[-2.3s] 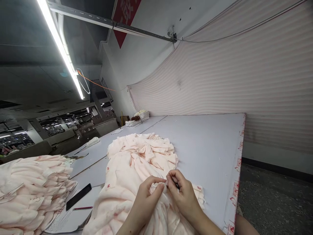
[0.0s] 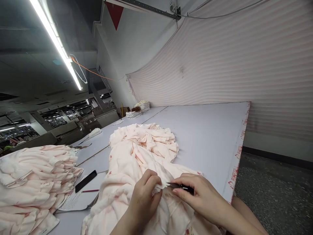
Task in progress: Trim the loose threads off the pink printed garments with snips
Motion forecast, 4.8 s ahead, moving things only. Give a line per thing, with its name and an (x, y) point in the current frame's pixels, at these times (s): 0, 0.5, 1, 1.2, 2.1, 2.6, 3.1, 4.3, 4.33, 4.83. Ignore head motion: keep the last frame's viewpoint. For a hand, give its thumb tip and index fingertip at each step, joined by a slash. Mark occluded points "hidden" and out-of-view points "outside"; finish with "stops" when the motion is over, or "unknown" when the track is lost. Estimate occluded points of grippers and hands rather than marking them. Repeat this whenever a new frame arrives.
black thread snips: (182, 187) (184, 177) (191, 192) (199, 186) (196, 195) (193, 194) (196, 195) (191, 189) (190, 190) (190, 181)
bunch of pink printed garments: (149, 199) (118, 205) (90, 209) (100, 199) stops
bunch of pink printed garments: hidden (153, 205) (153, 205) (153, 205) (166, 197) (160, 193) (161, 193) (162, 190) stops
right hand: (174, 188)/(168, 186) (180, 179)/(178, 180) (186, 195)/(186, 197) (193, 188)/(192, 189) (190, 196)/(189, 190) (187, 193)/(185, 190) (188, 194)/(181, 193) (181, 186)/(178, 182) (181, 186)/(177, 181) (183, 181)/(182, 180)

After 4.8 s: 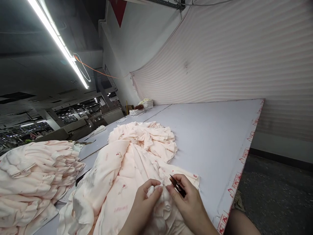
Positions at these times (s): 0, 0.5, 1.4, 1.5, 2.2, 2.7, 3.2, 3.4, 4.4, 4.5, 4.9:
black thread snips: (178, 187) (175, 194) (187, 191) (189, 187) (180, 182) (194, 191) (178, 193) (185, 192) (179, 179) (180, 181) (176, 180)
bunch of pink printed garments: (148, 193) (148, 196) (123, 200) (133, 205) (155, 197) (146, 196) (146, 196) (146, 196) (149, 193) stops
left hand: (162, 186)/(162, 188) (164, 189)/(165, 190) (129, 161)/(129, 160) (151, 178)/(149, 173) (153, 169)/(152, 174) (152, 190)/(158, 188) (155, 192)/(158, 194) (154, 191)/(156, 194) (161, 183)/(161, 184) (161, 181)/(162, 183) (165, 182)/(167, 180)
right hand: (170, 187)/(170, 185) (168, 193)/(164, 188) (180, 188)/(177, 189) (183, 185)/(180, 185) (175, 180)/(174, 176) (184, 191)/(181, 184) (171, 192)/(167, 194) (175, 191)/(173, 196) (173, 180)/(172, 182) (173, 179)/(171, 179) (168, 179)/(167, 183)

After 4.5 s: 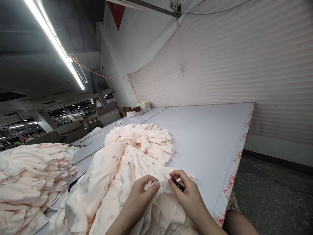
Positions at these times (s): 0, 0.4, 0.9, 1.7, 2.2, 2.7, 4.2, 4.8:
black thread snips: (177, 183) (172, 183) (173, 188) (174, 188) (174, 188) (189, 193) (185, 186) (181, 187)
bunch of pink printed garments: (144, 196) (145, 196) (143, 197) (147, 198) (147, 199) (131, 196) (132, 184) (141, 195)
left hand: (158, 183)/(159, 185) (162, 184)/(164, 182) (161, 185)/(162, 186) (162, 181)/(162, 185) (165, 183)/(166, 188) (130, 144)/(132, 153) unknown
right hand: (170, 181)/(168, 181) (165, 181)/(164, 185) (165, 189)/(162, 188) (167, 188)/(162, 181) (166, 185)/(163, 186) (183, 192)/(182, 188) (180, 187)/(177, 182) (172, 185)/(171, 184)

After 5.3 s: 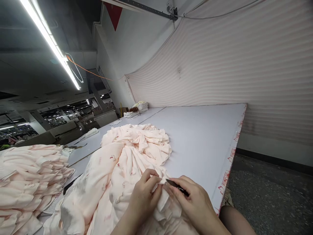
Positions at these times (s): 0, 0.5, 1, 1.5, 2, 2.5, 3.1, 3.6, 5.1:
black thread snips: (179, 187) (178, 187) (175, 178) (174, 181) (169, 180) (168, 177) (172, 172) (171, 179) (187, 186)
bunch of pink printed garments: (139, 193) (139, 193) (141, 192) (140, 190) (139, 189) (140, 189) (140, 189) (141, 189) (93, 199)
left hand: (158, 184)/(162, 185) (157, 185)/(163, 184) (160, 177)/(163, 182) (157, 173)/(160, 174) (157, 173)/(161, 174) (158, 174)/(160, 173) (161, 178)/(163, 175) (160, 177)/(163, 173) (50, 144)/(61, 155)
right hand: (172, 186)/(166, 183) (172, 185)/(166, 183) (168, 176)/(165, 178) (166, 178)/(163, 173) (164, 178)/(160, 173) (163, 176)/(159, 173) (164, 169)/(163, 169) (168, 179)/(164, 174) (178, 185)/(174, 182)

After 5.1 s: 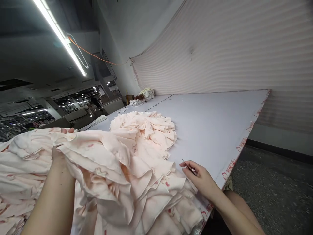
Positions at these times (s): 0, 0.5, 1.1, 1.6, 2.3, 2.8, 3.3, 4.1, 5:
black thread snips: (190, 168) (174, 154) (167, 148) (163, 157) (155, 166) (155, 167) (158, 165) (152, 160) (152, 162)
bunch of pink printed garments: (105, 173) (92, 170) (114, 159) (120, 163) (115, 167) (115, 167) (113, 168) (112, 170) (113, 171)
left hand: (62, 125)/(73, 135) (57, 122)/(62, 131) (144, 147)/(147, 150) (139, 163)/(142, 157) (140, 164)/(140, 164) (140, 165)/(141, 165) (139, 165)/(140, 165) (140, 160)/(143, 160) (142, 161)/(145, 162)
right hand: (182, 167)/(178, 164) (169, 154)/(169, 158) (157, 146)/(158, 149) (157, 159)/(155, 159) (148, 168)/(148, 166) (149, 166)/(146, 168) (150, 165)/(149, 168) (145, 158)/(145, 162) (144, 161)/(142, 164)

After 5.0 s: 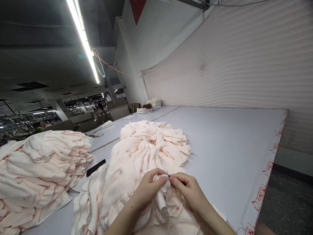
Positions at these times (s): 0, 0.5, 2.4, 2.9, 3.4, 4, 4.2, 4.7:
black thread snips: (178, 180) (168, 186) (188, 187) outside (199, 212) (246, 188) (245, 188) (244, 192)
bunch of pink printed garments: (142, 187) hidden (88, 187) (106, 192) (112, 172) stops
pink printed garment: hidden hidden (172, 192) (172, 192) (172, 192) (169, 182) stops
right hand: (169, 177)/(165, 180) (164, 184)/(161, 183) (184, 190)/(179, 189) (147, 229)/outside unknown

